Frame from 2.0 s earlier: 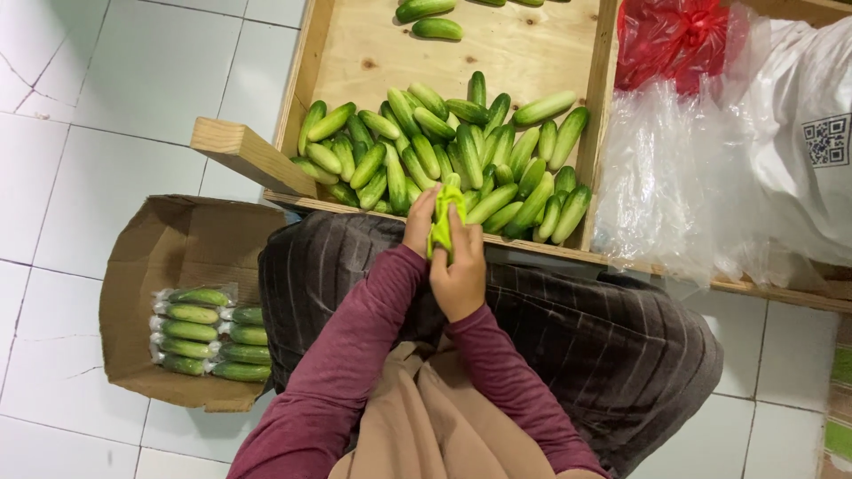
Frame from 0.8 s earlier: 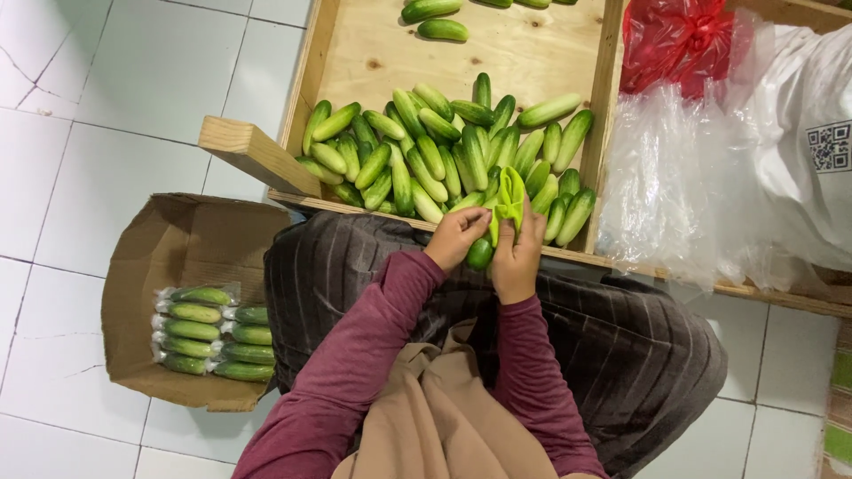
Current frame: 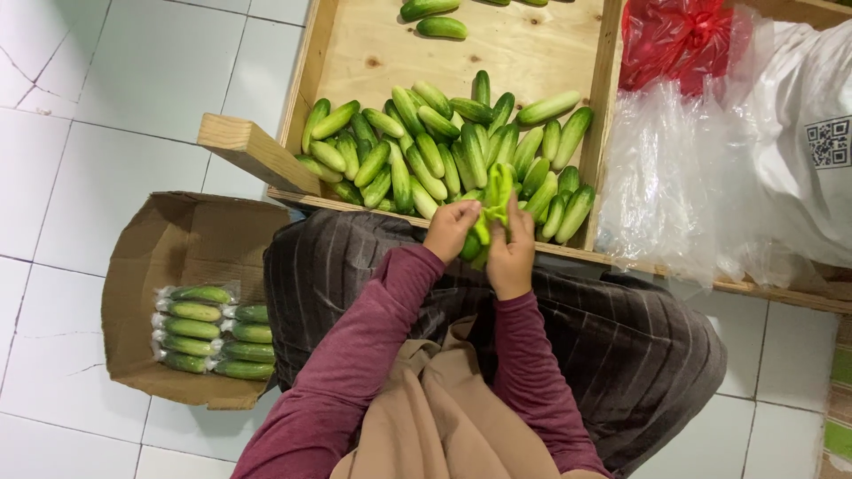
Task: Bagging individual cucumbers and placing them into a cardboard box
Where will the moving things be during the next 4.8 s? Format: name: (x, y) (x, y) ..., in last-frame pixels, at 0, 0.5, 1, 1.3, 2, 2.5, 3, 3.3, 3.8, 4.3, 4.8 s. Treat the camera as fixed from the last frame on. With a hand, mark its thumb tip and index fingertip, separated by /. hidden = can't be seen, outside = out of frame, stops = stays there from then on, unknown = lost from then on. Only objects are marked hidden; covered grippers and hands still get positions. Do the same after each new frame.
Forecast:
green cucumber: (477, 237) (476, 239) (458, 203) (472, 235) (467, 233) (470, 214) (482, 240) (460, 208) (476, 237) (472, 238) (462, 208)
lime green cloth: (495, 202) (494, 207) (451, 233) (491, 212) (478, 224) (468, 231) (502, 208) (461, 233) (489, 215) (488, 216) (456, 237)
left hand: (475, 208)/(482, 211) (481, 210)/(488, 207) (453, 186)/(461, 189) (477, 207)/(484, 203) (472, 204)/(479, 195) (458, 205)/(465, 192) (486, 208)/(487, 202) (456, 192)/(462, 190) (475, 202)/(483, 200) (480, 206)/(482, 202) (448, 188)/(452, 188)
right hand: (498, 223)/(511, 191) (500, 220)/(509, 197) (456, 241)/(456, 215) (500, 223)/(506, 196) (488, 228)/(486, 210) (475, 236)/(476, 217) (505, 216)/(512, 200) (466, 238)/(468, 221) (497, 223)/(501, 201) (495, 222)/(500, 202) (461, 252)/(462, 225)

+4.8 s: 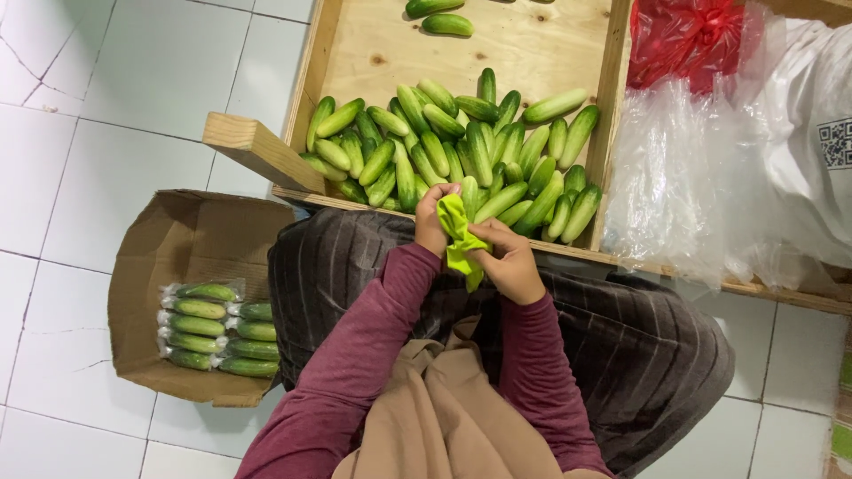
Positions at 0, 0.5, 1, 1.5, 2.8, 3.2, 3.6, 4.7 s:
green cucumber: (466, 208) (481, 236) (473, 230) (457, 204) (482, 232) (455, 208) (463, 224) (477, 237)
lime green cloth: (459, 237) (506, 204) (488, 213) (447, 234) (522, 193) (445, 244) (473, 221) (502, 203)
left hand: (452, 187)/(456, 187) (488, 207)/(492, 202) (476, 200)/(479, 188) (441, 182)/(445, 173) (486, 206)/(491, 202) (441, 180)/(455, 181) (465, 186)/(474, 181) (481, 202)/(485, 200)
right hand: (465, 252)/(465, 225) (508, 214)/(515, 196) (493, 225)/(495, 207) (454, 248)/(455, 231) (520, 214)/(522, 205) (462, 252)/(455, 237) (487, 228)/(485, 216) (504, 218)/(509, 203)

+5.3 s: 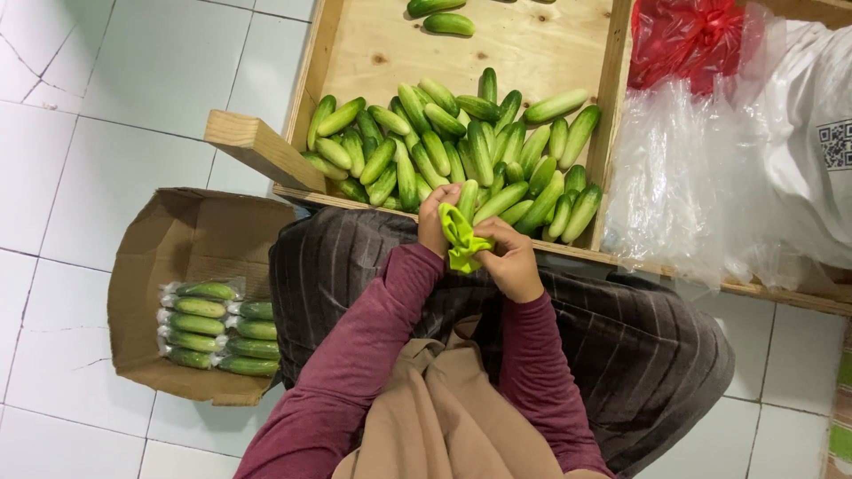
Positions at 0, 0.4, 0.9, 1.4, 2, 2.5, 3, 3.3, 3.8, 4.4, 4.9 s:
green cucumber: (465, 212) (479, 237) (464, 218) (477, 229) (457, 220) (464, 213) (447, 207) (450, 206) (474, 240) (480, 239) (469, 210)
lime green cloth: (459, 238) (508, 201) (485, 213) (507, 211) (469, 233) (476, 224) (462, 227) (463, 225) (489, 208) (507, 202) (463, 225)
left hand: (458, 188)/(465, 189) (491, 205)/(495, 201) (453, 186)/(460, 185) (481, 200)/(483, 201) (443, 190)/(449, 189) (462, 185)/(470, 185) (427, 179)/(448, 182) (440, 174)/(459, 179) (483, 199)/(490, 208) (488, 202)/(489, 208) (462, 193)/(470, 192)
right hand: (467, 250)/(468, 235) (512, 219)/(513, 206) (477, 229)/(478, 220) (503, 216)/(496, 231) (459, 242)/(466, 224) (471, 226)/(473, 217) (453, 246)/(463, 215) (456, 240)/(459, 225) (483, 222)/(480, 215) (502, 214)/(507, 197) (468, 237)/(470, 213)

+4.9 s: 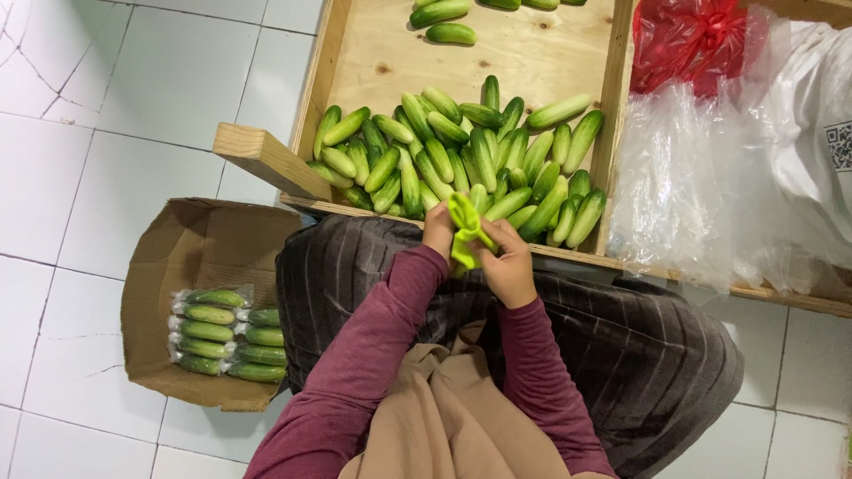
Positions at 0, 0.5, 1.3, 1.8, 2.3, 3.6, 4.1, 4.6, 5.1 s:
green cucumber: (473, 216) (471, 231) (467, 223) (527, 234) (632, 281) (687, 260) (691, 285) (585, 282) (587, 264)
lime green cloth: (466, 230) (484, 217) (507, 197) (498, 202) stops
small clear plastic bag: hidden hidden hidden hidden hidden (695, 204) (650, 269) (553, 264) (506, 254)
left hand: (465, 199)/(473, 198) (477, 202)/(482, 204) (464, 205)/(464, 202) (520, 223)/(516, 214) (615, 212)/(616, 201) (632, 236)/(646, 228) (571, 300)/(581, 293) (555, 243)/(550, 242) (508, 234)/(508, 236)
right hand: (471, 242)/(472, 218) (482, 228)/(483, 215) (500, 222)/(528, 192) (519, 247)/(535, 222) (626, 291)/(632, 271) (675, 264)/(691, 250) (657, 274)/(699, 268) (557, 283)/(589, 261) (580, 285)/(600, 248)

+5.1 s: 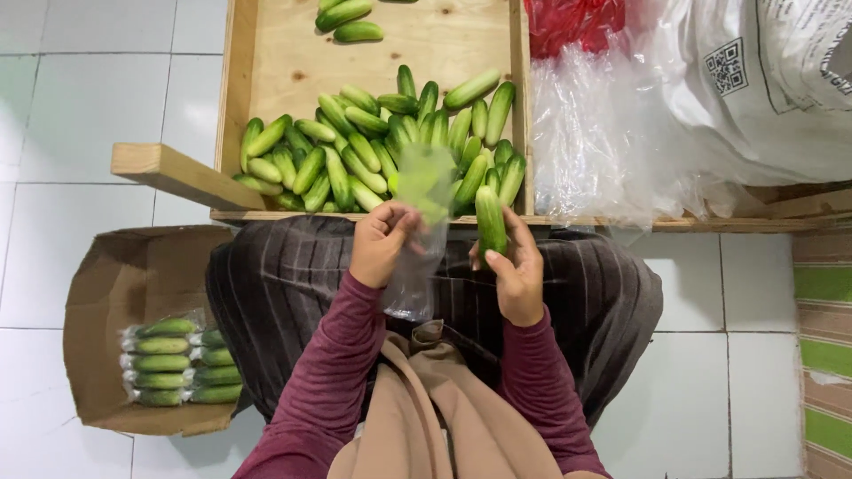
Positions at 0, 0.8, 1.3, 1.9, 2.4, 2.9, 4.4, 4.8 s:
green cucumber: (490, 226) (547, 262) (504, 258) (434, 265) (415, 281) (425, 254) (440, 260) (440, 263)
small clear plastic bag: (418, 232) (452, 249) (472, 267) (445, 275) (433, 286) (454, 212) (479, 236) (481, 238)
left hand: (415, 212)/(416, 215) (436, 246)/(428, 241) (454, 263)/(450, 244) (448, 293)/(447, 266) (447, 296)/(447, 275) (457, 262)/(444, 238) (463, 269)/(454, 259) (462, 274)/(452, 262)
right hand: (487, 246)/(500, 208) (572, 283)/(603, 259) (514, 271)/(546, 242) (448, 300)/(463, 251) (444, 292)/(446, 291) (479, 221)/(495, 180) (539, 201)/(536, 215) (546, 203)/(545, 207)

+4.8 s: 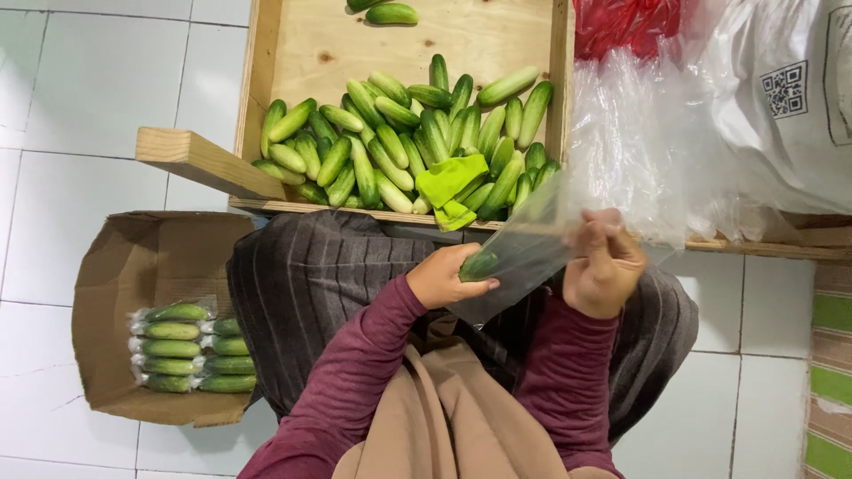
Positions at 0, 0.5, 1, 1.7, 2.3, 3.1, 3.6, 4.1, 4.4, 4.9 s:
green cucumber: (471, 270) (468, 268) (441, 233) (443, 236) (459, 234) (432, 246) (433, 247) (468, 281) (463, 279) (465, 293)
small clear plastic bag: (519, 249) (510, 250) (452, 176) (460, 182) (480, 179) (424, 195) (432, 194) (503, 248) (500, 242) (512, 267)
left hand: (495, 284)/(483, 269) (490, 282)/(485, 262) (460, 228)/(453, 214) (427, 225)/(448, 212) (456, 230)/(459, 216) (468, 253)/(469, 215) (472, 234)/(467, 217) (502, 293)/(501, 283) (495, 294)/(493, 290) (499, 316)/(498, 311)
right hand: (596, 221)/(595, 226) (663, 227)/(642, 215) (467, 233)/(463, 209) (448, 246)/(458, 216) (469, 236)/(477, 203) (432, 271)/(437, 226) (455, 260)/(461, 229) (558, 225)/(547, 231) (569, 219)/(557, 204) (534, 253)/(526, 235)

